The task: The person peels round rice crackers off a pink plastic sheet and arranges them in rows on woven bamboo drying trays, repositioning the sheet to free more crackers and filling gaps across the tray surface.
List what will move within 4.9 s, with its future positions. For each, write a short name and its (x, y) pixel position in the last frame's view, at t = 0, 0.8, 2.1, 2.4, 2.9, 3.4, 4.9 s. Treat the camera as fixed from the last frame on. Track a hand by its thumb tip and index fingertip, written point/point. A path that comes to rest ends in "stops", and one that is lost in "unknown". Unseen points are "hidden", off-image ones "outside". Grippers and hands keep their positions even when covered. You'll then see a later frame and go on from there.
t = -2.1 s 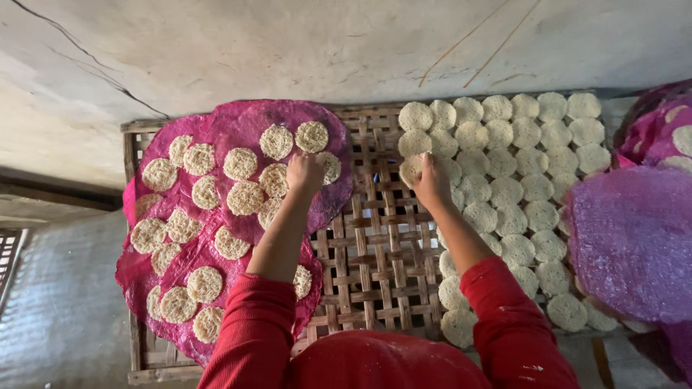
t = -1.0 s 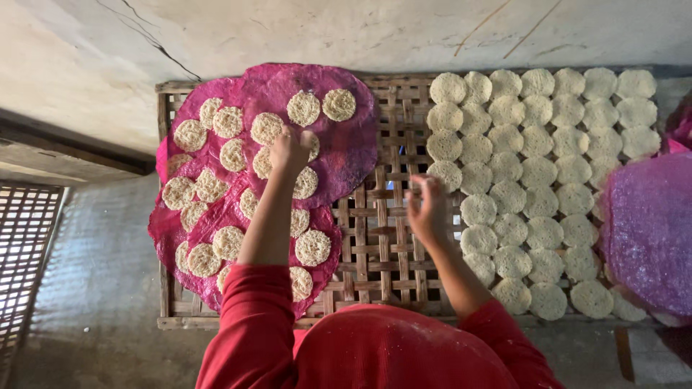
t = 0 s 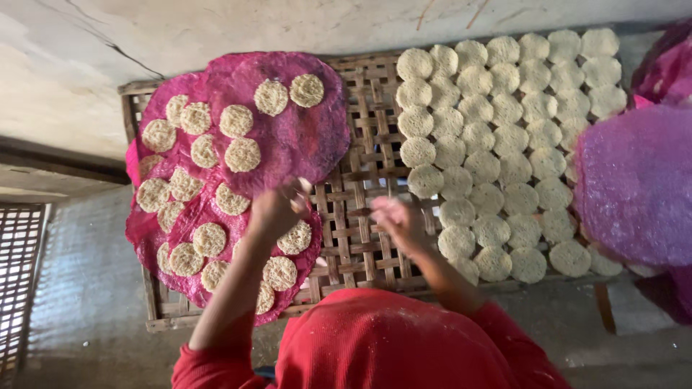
purplish pink plastic sheet: (279, 121) (279, 121) (279, 121) (279, 121) (279, 121) (272, 121) (300, 168)
round rice cracker: (299, 194) (427, 208) (426, 206) (426, 206) (426, 206) (426, 206) hidden
round rice cracker: (242, 155) (246, 153) (424, 235) (422, 238) (420, 278) (425, 273) hidden
round rice cracker: (306, 90) (306, 90) (307, 88) (372, 125) (396, 180) (422, 239) hidden
round rice cracker: (271, 97) (271, 97) (271, 97) (271, 97) (271, 97) (271, 97) (374, 65)
left hand: (302, 203)/(304, 194) (247, 149)/(238, 157) (302, 84)/(291, 72) (368, 131)/(367, 130) (329, 189)/(316, 163) (302, 176)/(305, 166) (243, 167)/(241, 166)
right hand: (377, 208)/(376, 201) (427, 205)/(438, 189) (419, 255)/(427, 240) (423, 219)/(423, 202) (430, 279)/(426, 264) (420, 236)/(424, 219) (380, 55)/(383, 36)

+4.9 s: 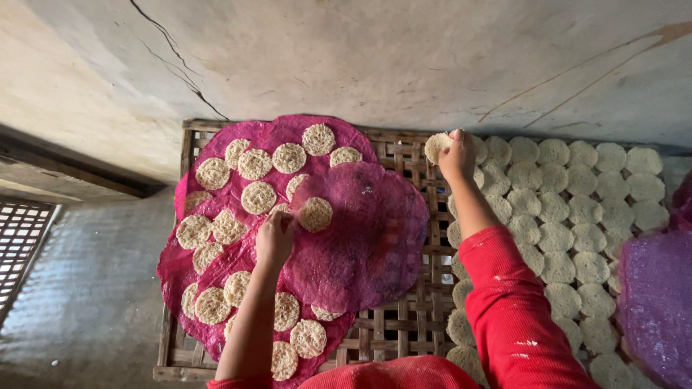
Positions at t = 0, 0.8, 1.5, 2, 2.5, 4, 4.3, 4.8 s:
purplish pink plastic sheet: (355, 236) (340, 247) (499, 241) (691, 307) (661, 332) stops
round rice cracker: (315, 214) (433, 178) (437, 177) stops
round rice cracker: hidden hidden (321, 282) (323, 273) (313, 268) (434, 202) stops
round rice cracker: (274, 251) (274, 251) (274, 251) (274, 251) (274, 251) (418, 238) (431, 234) (432, 234)
round rice cracker: (328, 308) (328, 308) (328, 308) (328, 308) (328, 308) (333, 299) (331, 298) (404, 281)
left hand: (292, 221)/(288, 219) (267, 238)/(277, 237) (397, 257)/(401, 236) (326, 260)/(315, 238) (310, 265)/(302, 257) (338, 299)/(326, 276) (325, 297)/(319, 290) (343, 313)/(341, 304)
right hand: (446, 140)/(453, 124) (437, 171)/(435, 159) (549, 254)/(551, 249) outside (424, 280)/(425, 263) (428, 238)/(425, 225) (444, 233)/(445, 215) (412, 285)/(407, 280)

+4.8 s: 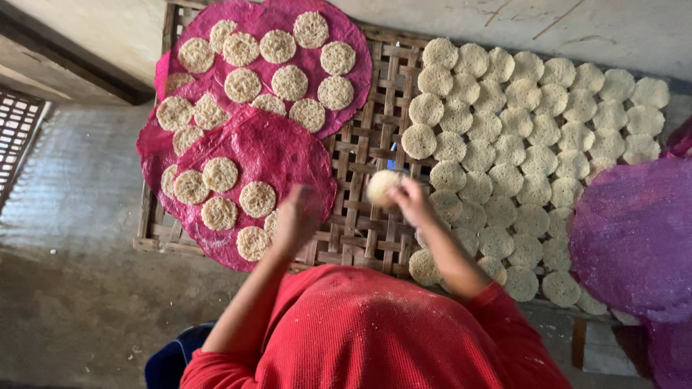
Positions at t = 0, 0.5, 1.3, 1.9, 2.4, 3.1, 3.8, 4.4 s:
bright pink plastic sheet: (256, 184) (256, 184) (256, 184) (256, 184) (256, 184) (265, 183) (267, 180) (241, 162)
round rice cracker: (384, 188) (415, 169) (414, 167) (414, 167) (414, 167) hidden hidden hidden
round rice cracker: (257, 199) (261, 198) (411, 198) (411, 199) (411, 199) hidden hidden hidden
round rice cracker: (276, 225) (276, 225) (281, 226) (388, 231) (402, 230) (402, 230) hidden hidden
round rice cracker: (253, 243) (253, 243) (255, 243) (256, 244) (267, 260) (385, 268) hidden hidden
round rice cracker: (220, 174) (220, 174) (220, 174) (220, 174) (220, 174) (220, 174) (225, 178) (400, 50)
round rice cracker: (191, 187) (191, 187) (191, 187) (191, 187) (191, 187) (187, 188) (194, 160) (201, 135)
left hand: (317, 202)/(317, 194) (261, 189)/(251, 191) (274, 215)/(264, 214) (270, 253)/(265, 228) (274, 267)/(274, 259) (191, 203)/(167, 182) (198, 178)/(227, 174) (181, 126)/(191, 124)
right hand: (390, 189)/(386, 186) (409, 181)/(420, 162) (416, 197)/(421, 179) (398, 230)/(395, 217) (332, 264)/(336, 251) (386, 264)/(399, 252) (229, 157)/(234, 162) (407, 37)/(407, 20)

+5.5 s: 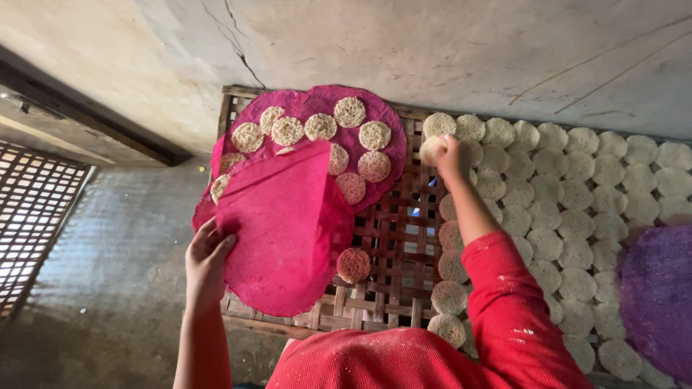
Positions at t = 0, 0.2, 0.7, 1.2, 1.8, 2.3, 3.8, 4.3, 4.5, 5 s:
bright pink plastic sheet: (281, 230) (274, 229) (256, 236) (260, 244) (534, 230) hidden (651, 285) stops
round rice cracker: (354, 265) (354, 265) (352, 269) (432, 179) stops
round rice cracker: (374, 166) (374, 166) (374, 166) (374, 166) (374, 166) (374, 166) (425, 207) (425, 219) stops
round rice cracker: (350, 188) (350, 188) (350, 188) (350, 188) (350, 188) (350, 188) (353, 189) (367, 210) (386, 226) (419, 240)
round rice cracker: (336, 159) (336, 159) (336, 159) (336, 159) (336, 159) (336, 159) (336, 159) (336, 159) (336, 159) (315, 187)
left hand: (233, 237)/(225, 214) (219, 249)/(211, 227) (194, 256)/(185, 238) (204, 262)/(194, 243) (403, 273)/(411, 252) (361, 173)/(354, 148) (344, 192)/(352, 169) (366, 214)/(369, 206) (380, 243)/(383, 237) (313, 180)/(305, 164)
right hand: (434, 140)/(437, 129) (434, 145)/(448, 123) (357, 268)/(358, 253) (430, 190)/(428, 181) (603, 259)/(598, 259) unknown

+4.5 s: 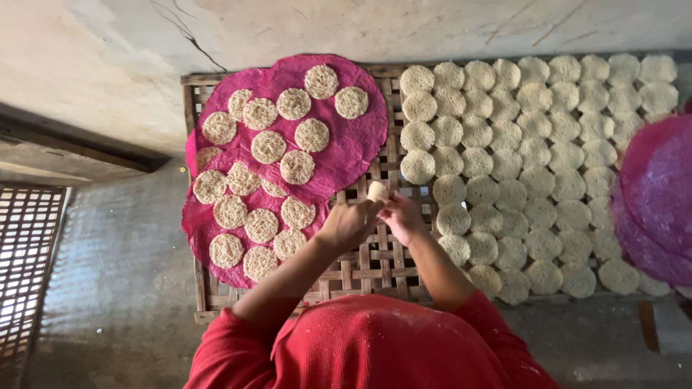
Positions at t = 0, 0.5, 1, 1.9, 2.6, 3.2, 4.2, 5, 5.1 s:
magenta plastic sheet: (314, 124) (314, 124) (314, 124) (314, 124) (314, 124) (286, 189) stops
pink plastic sheet: (217, 117) (217, 117) (217, 117) (217, 117) (217, 117) (209, 148) (206, 131) stops
round rice cracker: (377, 193) (413, 202) (415, 214) (415, 214) (415, 214) (415, 214) (415, 214) hidden hidden
round rice cracker: (296, 166) (300, 167) (365, 224) (416, 231) (420, 246) (420, 246) (420, 246) hidden hidden
round rice cracker: (268, 147) (268, 147) (268, 147) (294, 160) (418, 255) (418, 256) hidden hidden hidden
round rice cracker: (350, 102) (350, 102) (350, 102) (350, 102) (350, 102) (350, 102) (436, 289) (413, 282) (413, 282)
left hand: (375, 211)/(377, 204) (296, 159)/(285, 144) (360, 228)/(361, 218) (302, 160)/(304, 167) (319, 188)/(319, 180) (284, 235)/(285, 218) (388, 274)/(393, 267) (224, 162)/(215, 165) (225, 155)/(222, 160)
right hand: (382, 195)/(378, 198) (423, 197)/(432, 180) (377, 211)/(365, 208) (392, 228)/(395, 213) (426, 256)/(430, 244) (422, 212)/(425, 204) (438, 281)/(439, 276) (328, 140)/(337, 126) (326, 125)/(332, 119)

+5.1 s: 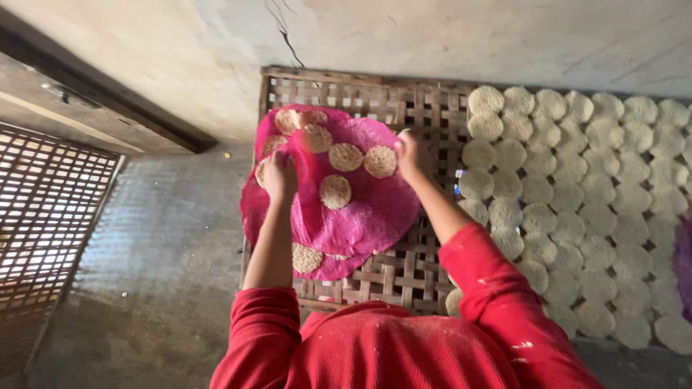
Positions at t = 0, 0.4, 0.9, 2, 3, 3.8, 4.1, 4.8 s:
magenta plastic sheet: (351, 186) (445, 140) (347, 230) (337, 201) (337, 201) (344, 203) (348, 209) (348, 216)
round rice cracker: (316, 138) (316, 138) (316, 138) (335, 202) (454, 96) stops
round rice cracker: (379, 162) (379, 162) (379, 162) (379, 162) (379, 162) (391, 195) (390, 190) (417, 199)
left hand: (293, 147)/(288, 151) (360, 145)/(355, 135) (281, 209)/(273, 198) (331, 209)/(337, 203) (375, 184)/(370, 165) (350, 199)/(359, 192) (316, 207)/(303, 184) (290, 217)/(287, 214)
right hand: (393, 133)/(399, 129) (538, 83)/(538, 91) (399, 147)/(400, 146) (335, 204)/(343, 196) (459, 88)/(467, 66) (402, 200)/(400, 199) (375, 199)/(394, 194) (440, 193)/(433, 195)

